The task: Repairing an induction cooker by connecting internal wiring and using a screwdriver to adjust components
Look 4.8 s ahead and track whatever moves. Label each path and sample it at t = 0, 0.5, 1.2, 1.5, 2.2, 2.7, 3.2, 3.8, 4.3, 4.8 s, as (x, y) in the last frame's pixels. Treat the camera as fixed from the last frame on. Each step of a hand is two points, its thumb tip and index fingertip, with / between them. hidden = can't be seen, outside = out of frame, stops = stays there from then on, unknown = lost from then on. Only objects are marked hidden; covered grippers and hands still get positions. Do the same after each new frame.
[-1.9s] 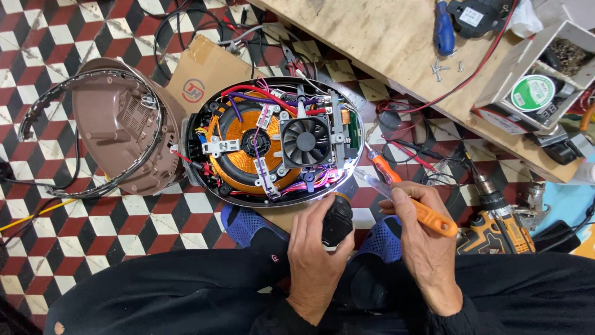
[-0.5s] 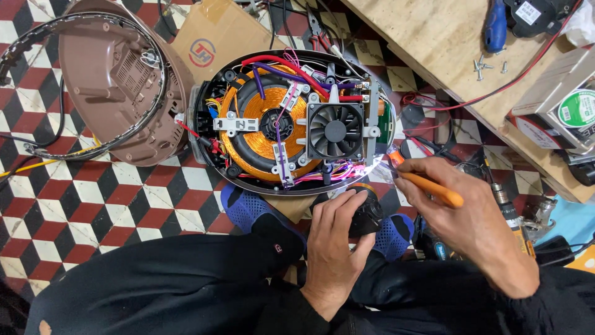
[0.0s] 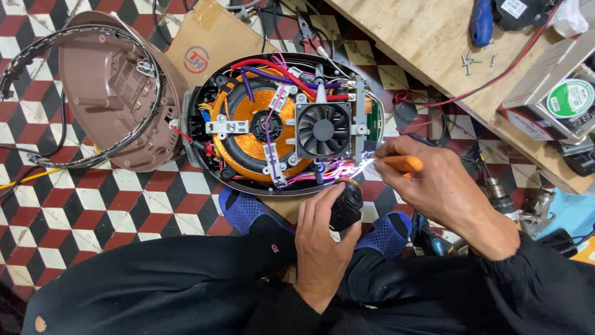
orange-handled knife: (394, 163) (386, 157) (374, 150) (375, 154) (374, 157) (385, 152) (377, 156) (369, 150) (366, 150) (370, 146)
black flashlight: (345, 205) (347, 205) (360, 212) (361, 212) (352, 207) (349, 204) stops
left hand: (358, 223)/(342, 186) (360, 222)/(342, 185) (370, 228)/(359, 192) (371, 227)/(359, 193) (360, 226)/(349, 188) stops
right hand: (380, 172)/(383, 159) (376, 164)/(379, 156) (374, 165)/(378, 161) (374, 168)/(374, 164) (367, 169)/(364, 159) (368, 163)/(368, 152) (365, 168)/(361, 156) (358, 163)/(357, 156) stops

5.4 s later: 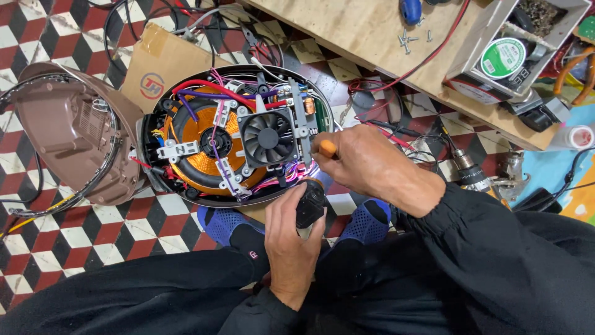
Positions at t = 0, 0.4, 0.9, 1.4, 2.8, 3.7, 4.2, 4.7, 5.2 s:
orange-handled knife: (324, 149) (332, 156) (333, 161) (335, 160) (332, 165) (327, 148) (331, 155) (330, 157) (324, 145)
left hand: (323, 218)/(303, 186) (326, 220)/(308, 187) (328, 222)/(308, 190) (326, 217)/(305, 188) (338, 208)/(303, 196) (338, 206)/(307, 193) (339, 211)/(307, 194) (337, 209)/(305, 192) (341, 206)/(308, 191)
right hand: (322, 162)/(323, 158) (327, 166)/(321, 159) (330, 176)/(319, 163) (330, 173)/(319, 160) (323, 173)/(321, 168) (314, 153)/(319, 159) (323, 166)/(321, 160) (320, 167)/(321, 163) (312, 156)/(314, 157)

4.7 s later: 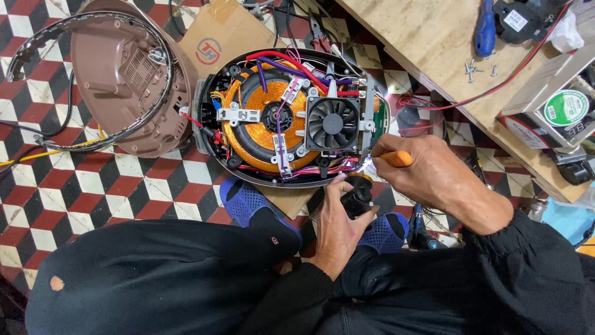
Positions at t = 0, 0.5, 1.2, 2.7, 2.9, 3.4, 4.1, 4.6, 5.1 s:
orange-handled knife: (391, 158) (388, 146) (380, 157) (380, 131) (382, 141) (382, 140) (384, 128) (476, 164) (449, 203)
black flashlight: (357, 196) (356, 197) (357, 197) (358, 194) (358, 192) (359, 193) (359, 197) (359, 197) (367, 190)
left hand: (375, 213)/(347, 190) (379, 211)/(350, 190) (379, 209)/(350, 189) (377, 208)/(350, 188) (378, 209)/(349, 189) (379, 210)/(352, 188) (376, 212)/(348, 178) (377, 213)/(349, 190) (382, 203)/(359, 177)
right hand: (380, 167)/(380, 163) (373, 154)/(373, 156) (371, 165)/(361, 159) (369, 140)/(366, 141) (372, 149)/(366, 150) (368, 148)/(363, 153) (371, 144)/(368, 144) (458, 157)/(448, 158) (430, 191)/(423, 184)

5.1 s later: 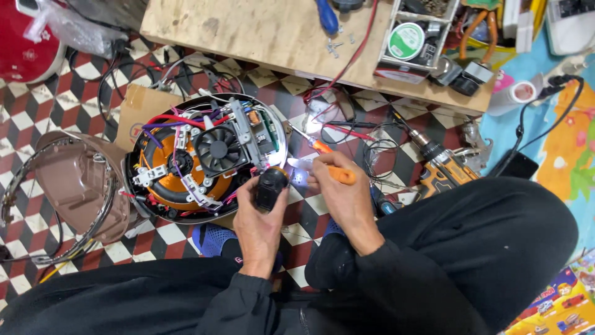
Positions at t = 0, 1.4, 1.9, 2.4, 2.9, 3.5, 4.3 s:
orange-handled knife: (330, 171) (293, 167) (301, 151) (297, 151) stops
black flashlight: (270, 188) (268, 198) (265, 196) (263, 197) (264, 196) (260, 197) (259, 167)
left hand: (287, 194)/(258, 180) (283, 201)/(259, 186) (278, 200)/(256, 185) (275, 198)/(255, 186) (276, 199)/(256, 186) (275, 203)/(251, 188) (275, 176)/(243, 167)
right hand: (308, 169)/(303, 165) (293, 175)/(286, 170) (277, 163)/(282, 158) (276, 162)/(279, 159) (274, 159)/(280, 160) (280, 159)/(283, 159) (282, 153)/(285, 152)

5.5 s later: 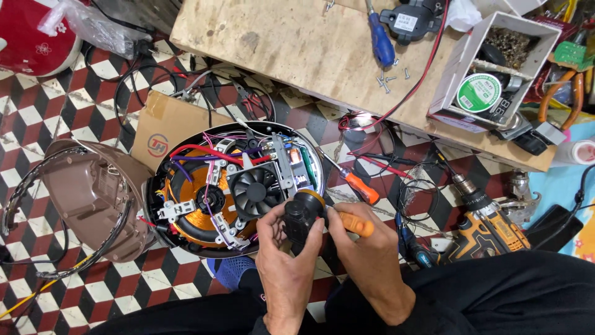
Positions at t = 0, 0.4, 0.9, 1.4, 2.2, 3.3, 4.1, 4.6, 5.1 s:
orange-handled knife: (350, 221) (379, 180) (365, 179) (350, 198) (354, 199) (353, 207) (348, 155) (331, 130) (322, 129)
black flashlight: (302, 218) (300, 212) (292, 188) (283, 179) (282, 181) (285, 181) (250, 153) (257, 106) (279, 117)
left hand: (321, 228)/(288, 207) (318, 227)/(282, 208) (311, 200)/(274, 181) (300, 188)/(264, 171) (298, 191)/(262, 174) (303, 189)/(272, 174) (268, 163)/(234, 149) (274, 113)/(254, 83) (290, 119)/(270, 102)
right hand: (333, 218)/(337, 212) (360, 177)/(360, 162) (352, 180)/(352, 166) (339, 195)/(340, 176) (339, 192)/(340, 177) (340, 206)/(336, 190) (328, 158)/(322, 141) (318, 140)/(313, 136) (309, 139)/(306, 139)

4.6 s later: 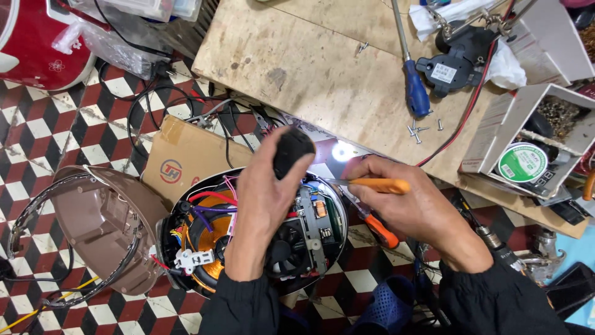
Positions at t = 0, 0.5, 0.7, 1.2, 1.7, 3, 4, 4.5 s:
orange-handled knife: (372, 184) (364, 185) (354, 196) (359, 189) (350, 191) (354, 213) (368, 234) (365, 227)
black flashlight: (293, 154) (311, 158) (309, 157) (307, 163) (309, 165) (306, 164) (305, 164) (312, 171)
left hand: (311, 164)/(291, 128) (324, 163)/(302, 139) (321, 161)/(299, 139) (319, 172)/(307, 136) (319, 174)/(305, 139) (318, 171)/(300, 139) (309, 173)/(293, 139) (317, 182)/(305, 143)
right hand: (357, 194)/(350, 188) (348, 195)/(344, 192) (342, 202)/(335, 196) (347, 200)/(341, 195) (339, 198)/(339, 196) (345, 220)/(338, 215) (354, 235)/(347, 216) (350, 228)/(349, 210)

